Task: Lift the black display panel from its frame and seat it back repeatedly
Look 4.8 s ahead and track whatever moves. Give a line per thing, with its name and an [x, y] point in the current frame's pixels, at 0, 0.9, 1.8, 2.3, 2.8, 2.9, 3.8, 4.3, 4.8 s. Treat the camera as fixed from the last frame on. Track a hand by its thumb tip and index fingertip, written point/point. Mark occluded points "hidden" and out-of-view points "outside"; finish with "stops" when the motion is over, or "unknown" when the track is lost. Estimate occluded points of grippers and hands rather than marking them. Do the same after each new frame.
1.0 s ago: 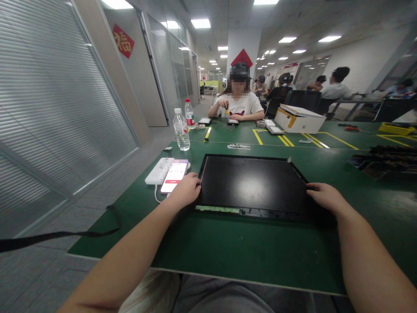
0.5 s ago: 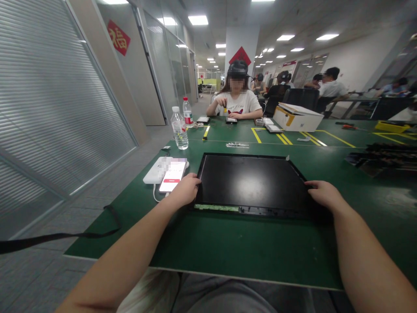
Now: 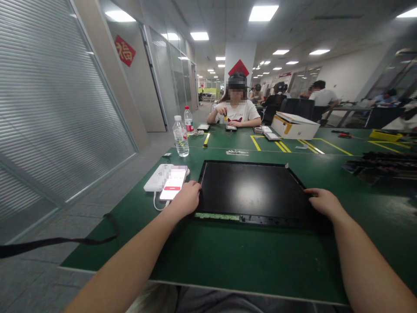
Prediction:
black display panel: [251, 189] [252, 186] [252, 184] [251, 184] [251, 184] [250, 184] [252, 182] [253, 177] [263, 173]
left hand: [196, 193]/[201, 189] [200, 186]/[203, 177] [209, 187]/[206, 176] [208, 188]/[207, 177] [209, 189]/[208, 177] [209, 189]/[208, 178] [210, 186]/[210, 171] [212, 184]/[209, 166] [203, 179]/[206, 165]
right hand: [313, 200]/[304, 193] [306, 195]/[303, 191] [305, 195]/[303, 191] [304, 195]/[301, 192] [303, 195]/[301, 190] [303, 195]/[301, 190] [303, 190]/[306, 188] [305, 186]/[304, 189] [327, 179]/[317, 175]

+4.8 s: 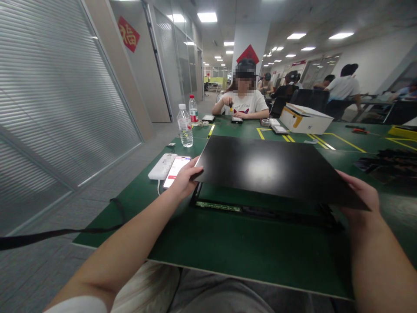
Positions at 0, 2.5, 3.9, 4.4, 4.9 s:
black display panel: [268, 166] [350, 175] [337, 175] [337, 174] [336, 168]
left hand: [206, 169]/[209, 155] [224, 196]/[222, 183] [224, 197]/[222, 185] [224, 196]/[223, 184] [222, 193]/[223, 183]
right hand: [337, 175]/[325, 171] [364, 196]/[384, 199] [346, 197]/[359, 194] [349, 194]/[361, 192] [358, 185]/[365, 182]

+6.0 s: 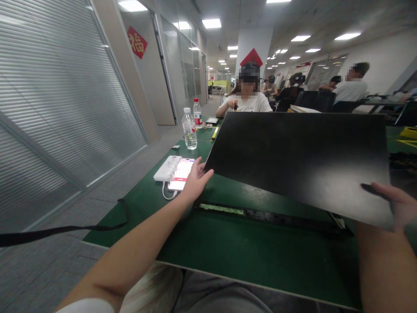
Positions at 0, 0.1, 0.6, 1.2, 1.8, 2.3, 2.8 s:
black display panel: [296, 159] [291, 160] [287, 158] [281, 152] [272, 167] [268, 173] [268, 174]
left hand: [212, 170]/[204, 157] [209, 167]/[206, 158] [205, 165]/[204, 151] [211, 172]/[206, 159] [217, 178]/[210, 167] [217, 183]/[211, 174] [217, 185]/[213, 169]

